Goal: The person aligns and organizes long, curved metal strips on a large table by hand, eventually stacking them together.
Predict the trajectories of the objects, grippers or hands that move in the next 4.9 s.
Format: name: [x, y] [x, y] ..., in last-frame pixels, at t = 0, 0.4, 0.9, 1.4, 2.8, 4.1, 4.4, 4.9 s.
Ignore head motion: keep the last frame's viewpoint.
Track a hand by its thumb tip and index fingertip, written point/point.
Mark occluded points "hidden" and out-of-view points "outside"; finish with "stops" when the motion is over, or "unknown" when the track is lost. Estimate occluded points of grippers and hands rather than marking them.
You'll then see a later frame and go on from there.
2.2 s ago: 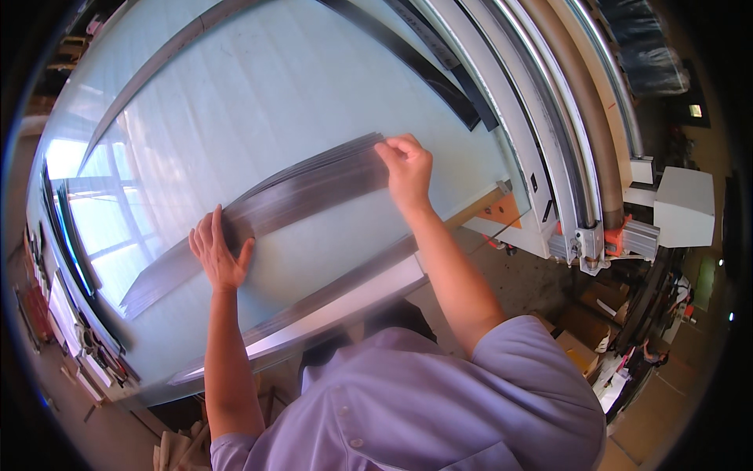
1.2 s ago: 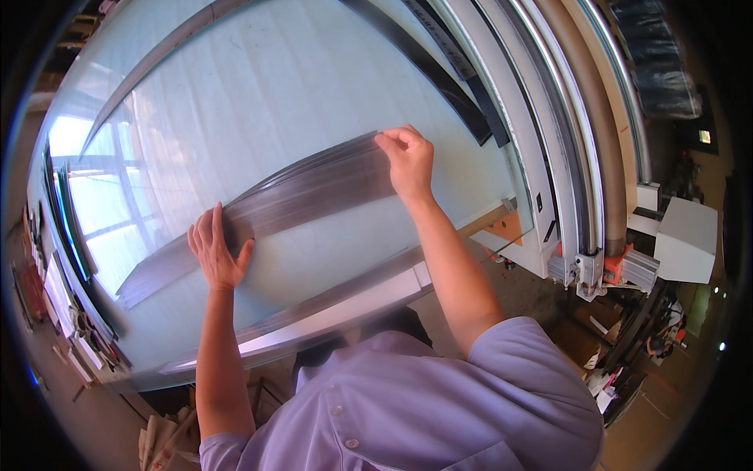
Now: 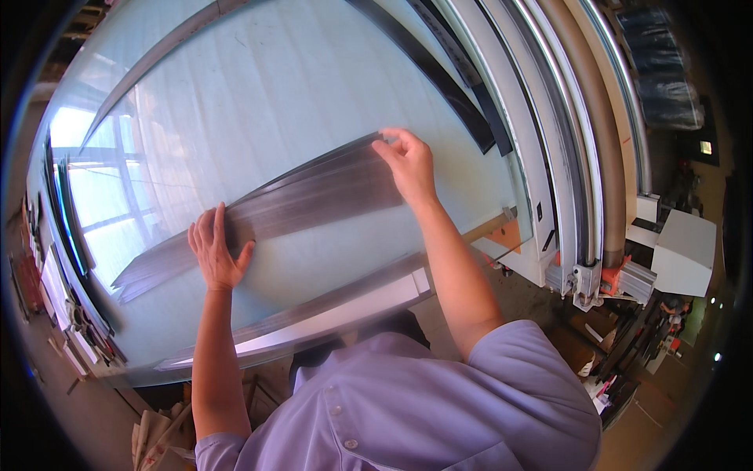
large stack of grey tapered strips: [277, 207] [268, 209] [265, 205] [273, 207] [278, 206] [267, 211] [264, 212] [256, 216]
left hand: [253, 240]/[220, 204] [254, 241]/[218, 205] [249, 240]/[223, 208] [238, 237]/[227, 208] [242, 236]/[225, 206] [244, 238]/[228, 206] stops
right hand: [378, 146]/[385, 147] [377, 136]/[379, 138] [363, 121]/[361, 117] [385, 152]/[386, 146] [381, 153]/[383, 153] [361, 128]/[372, 131] [364, 132]/[364, 131] [313, 44]/[310, 22]

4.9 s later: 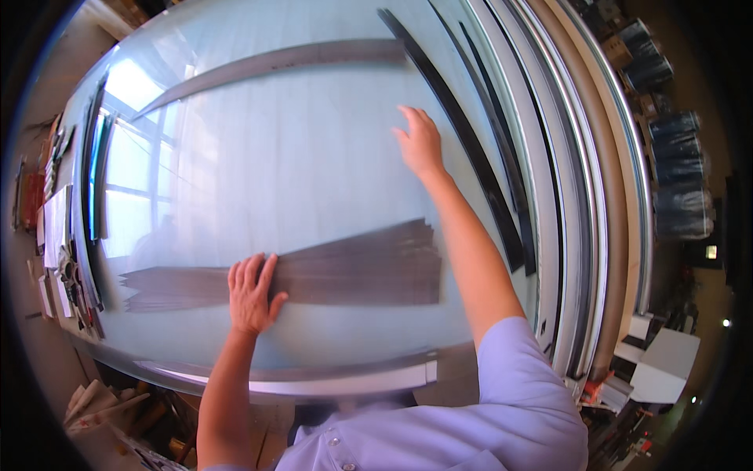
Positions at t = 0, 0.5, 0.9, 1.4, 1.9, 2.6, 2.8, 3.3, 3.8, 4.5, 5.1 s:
large stack of grey tapered strips: [300, 277] [290, 280] [288, 277] [286, 271] [290, 279] [159, 288] [97, 240] [122, 254] [387, 255] [449, 172] [449, 172]
thin stack of grey tapered strips: [265, 61] [260, 68] [254, 260] [274, 289] hidden hidden hidden hidden hidden hidden hidden
narrow grey pointed strip: [468, 65] [468, 65] [468, 65] [468, 65] [468, 65] [468, 65] [468, 65] [468, 65] [468, 65] [468, 65] [490, 97]
left hand: [288, 293]/[271, 256] [290, 295]/[268, 257] [279, 289]/[266, 261] [282, 293]/[272, 242] [272, 302]/[270, 258] unknown
right hand: [396, 132]/[400, 109] [352, 79]/[351, 75] [394, 256]/[383, 240] [369, 298]/[354, 253] [364, 300]/[350, 261] [341, 379]/[318, 318] [328, 367]/[314, 301] [340, 348]/[362, 290] [442, 347]/[464, 326] [485, 223]/[501, 216] [501, 179]/[515, 169]

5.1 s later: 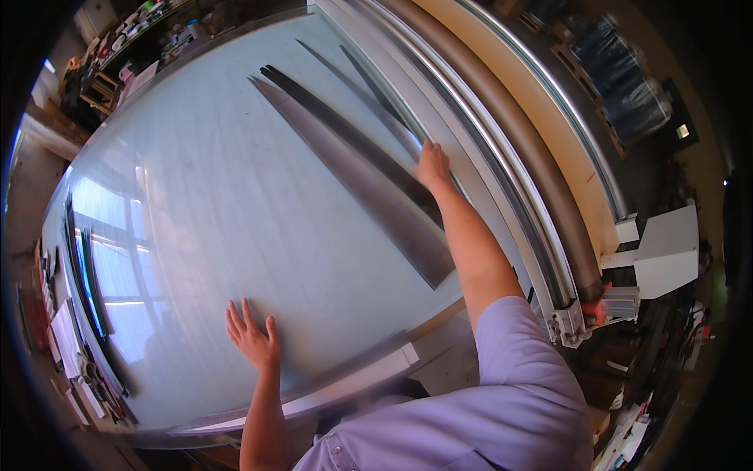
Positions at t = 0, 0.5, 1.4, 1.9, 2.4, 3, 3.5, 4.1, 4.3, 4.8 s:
large stack of grey tapered strips: [353, 174] [353, 174] [357, 183] [353, 97] [330, 73] [339, 98] stops
bundle of long black strips: [359, 141] [359, 141] [359, 141] [359, 141] [359, 141] [359, 141] [366, 147] [358, 165] [363, 218] [371, 321]
narrow black strip: [388, 106] [388, 106] [388, 106] [388, 106] [388, 106] [414, 145] [391, 156] [387, 162] [386, 206] [358, 317]
right hand: [416, 163]/[424, 148] [411, 188]/[425, 164] [404, 261]/[416, 233] [393, 171]/[405, 145] [361, 121]/[372, 105] [451, 207]/[456, 205] [421, 210]/[433, 204] [400, 239]/[416, 209] [397, 288]/[410, 258] [418, 398]/[429, 353]

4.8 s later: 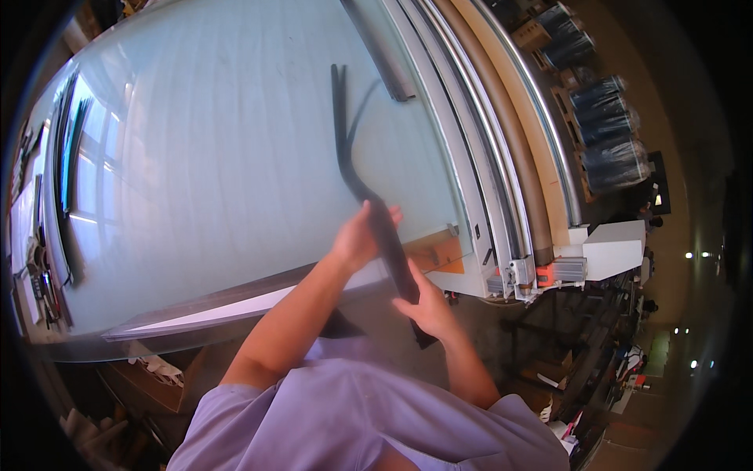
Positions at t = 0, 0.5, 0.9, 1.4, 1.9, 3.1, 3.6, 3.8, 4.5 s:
bundle of long black strips: [371, 206] [311, 222] [240, 209] [229, 208] [241, 209] [234, 171] [222, 173] stops
narrow black strip: [365, 194] [303, 229] [237, 206] [215, 193] [236, 188] [213, 93] stops
white and grey tapered strips: [265, 300] [265, 300] [265, 300] [265, 300] [265, 300] [265, 300] [265, 300] [263, 299] [249, 291]
left hand: [364, 198]/[388, 204] [243, 153]/[252, 142] [133, 199]/[136, 185] [110, 231]/[108, 242] [184, 202]/[173, 184] [205, 193]/[190, 164] [222, 303]/[201, 256] [232, 326]/[215, 284] [240, 319]/[226, 285]
right hand: [394, 302]/[408, 260] [390, 317]/[387, 273] [372, 221]/[349, 199] [335, 190]/[330, 162] [359, 183]/[366, 178] [309, 165]/[315, 133] [323, 281]/[308, 231] [335, 299]/[311, 262] [390, 251]/[400, 236]

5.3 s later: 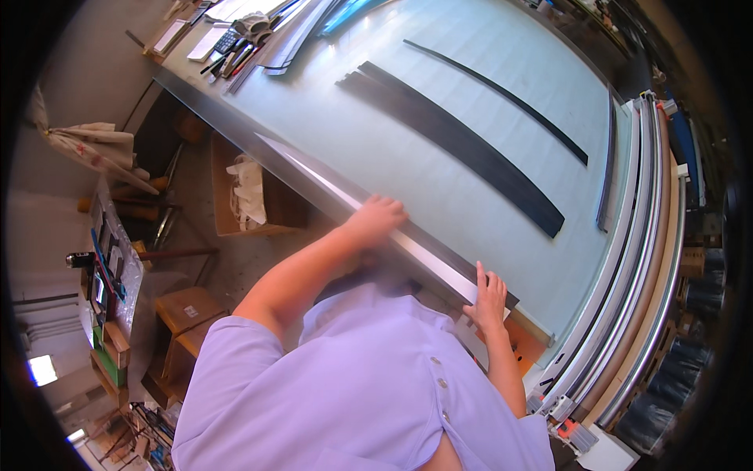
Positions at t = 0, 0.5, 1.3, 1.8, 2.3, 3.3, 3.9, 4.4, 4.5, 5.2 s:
bundle of long black strips: [461, 141] [461, 141] [461, 141] [461, 141] [461, 141] [461, 141] [461, 141] [458, 154] [449, 145] [443, 120]
white and grey tapered strips: [394, 233] [405, 242] [419, 242] [420, 242] [414, 232] [584, 248] [591, 244] [607, 220] stops
left hand: [382, 239]/[405, 217] [358, 227]/[354, 223] [321, 161]/[331, 157] [324, 162]/[333, 157] [330, 152]/[340, 148] [460, 212]/[470, 189] [443, 222]/[451, 197] [448, 227]/[453, 198] [451, 230]/[454, 198] [416, 218]/[411, 183]
right hand: [466, 307]/[480, 265] [472, 308]/[480, 266] [469, 291]/[505, 265] [489, 299]/[504, 300] [460, 293]/[475, 268] [556, 297]/[575, 297] [567, 285]/[583, 285] [537, 221]/[556, 209] [527, 208]/[546, 194] [524, 196]/[540, 181]

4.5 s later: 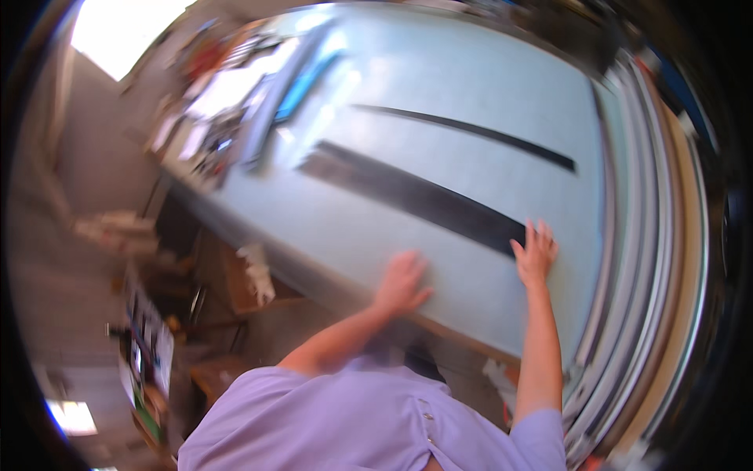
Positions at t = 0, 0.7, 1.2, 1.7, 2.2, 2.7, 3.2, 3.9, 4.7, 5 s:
bundle of long black strips: [424, 198] [413, 174] [423, 205] [417, 235] [417, 244] [394, 279] [403, 282] [406, 265] [439, 203] [442, 198]
left hand: [427, 291]/[423, 259] [384, 288]/[370, 257] [419, 287]/[427, 259] [449, 280]/[459, 266] [444, 294]/[453, 265] [409, 333]/[414, 312] [410, 300]/[413, 297] [318, 226]/[322, 221] [325, 170]/[328, 151] [347, 168]/[344, 145]
right hand: [514, 243]/[531, 222] [509, 231]/[525, 208] [498, 266]/[496, 261] [515, 317]/[535, 302] [506, 326]/[526, 301] [465, 379]/[474, 366] [501, 363]/[516, 355] [532, 329]/[534, 323] [562, 252]/[569, 239] [552, 242]/[565, 226]

